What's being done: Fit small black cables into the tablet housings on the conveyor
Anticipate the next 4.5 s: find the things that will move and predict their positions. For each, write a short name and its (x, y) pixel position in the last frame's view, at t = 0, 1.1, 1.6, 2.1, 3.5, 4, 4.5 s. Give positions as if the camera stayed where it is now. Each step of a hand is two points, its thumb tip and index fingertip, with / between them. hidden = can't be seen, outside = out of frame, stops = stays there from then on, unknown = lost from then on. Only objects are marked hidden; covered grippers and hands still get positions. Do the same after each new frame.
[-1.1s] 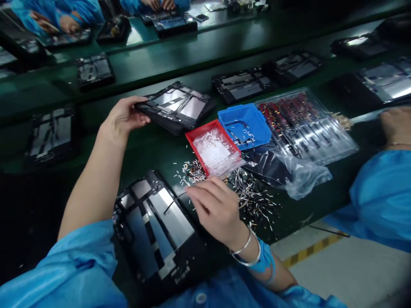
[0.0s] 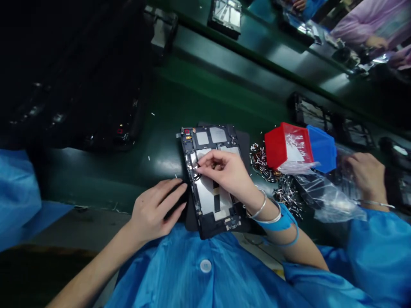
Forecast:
black tablet housing with silver panels: (214, 178) (214, 178) (214, 178) (214, 178) (215, 173) (230, 117) (247, 54)
small black cable: (196, 174) (195, 172) (197, 166) (197, 165) (212, 160) (227, 100) (240, 44)
left hand: (180, 201)/(187, 188) (185, 199)/(194, 185) (186, 203)/(196, 190) (189, 202)/(199, 188) (189, 224)/(191, 183) unknown
right hand: (195, 171)/(198, 168) (198, 168)/(202, 170) (199, 164)/(201, 166) (198, 162)/(200, 163) (244, 182)/(244, 169) (301, 191)/(293, 191) outside/(396, 111)

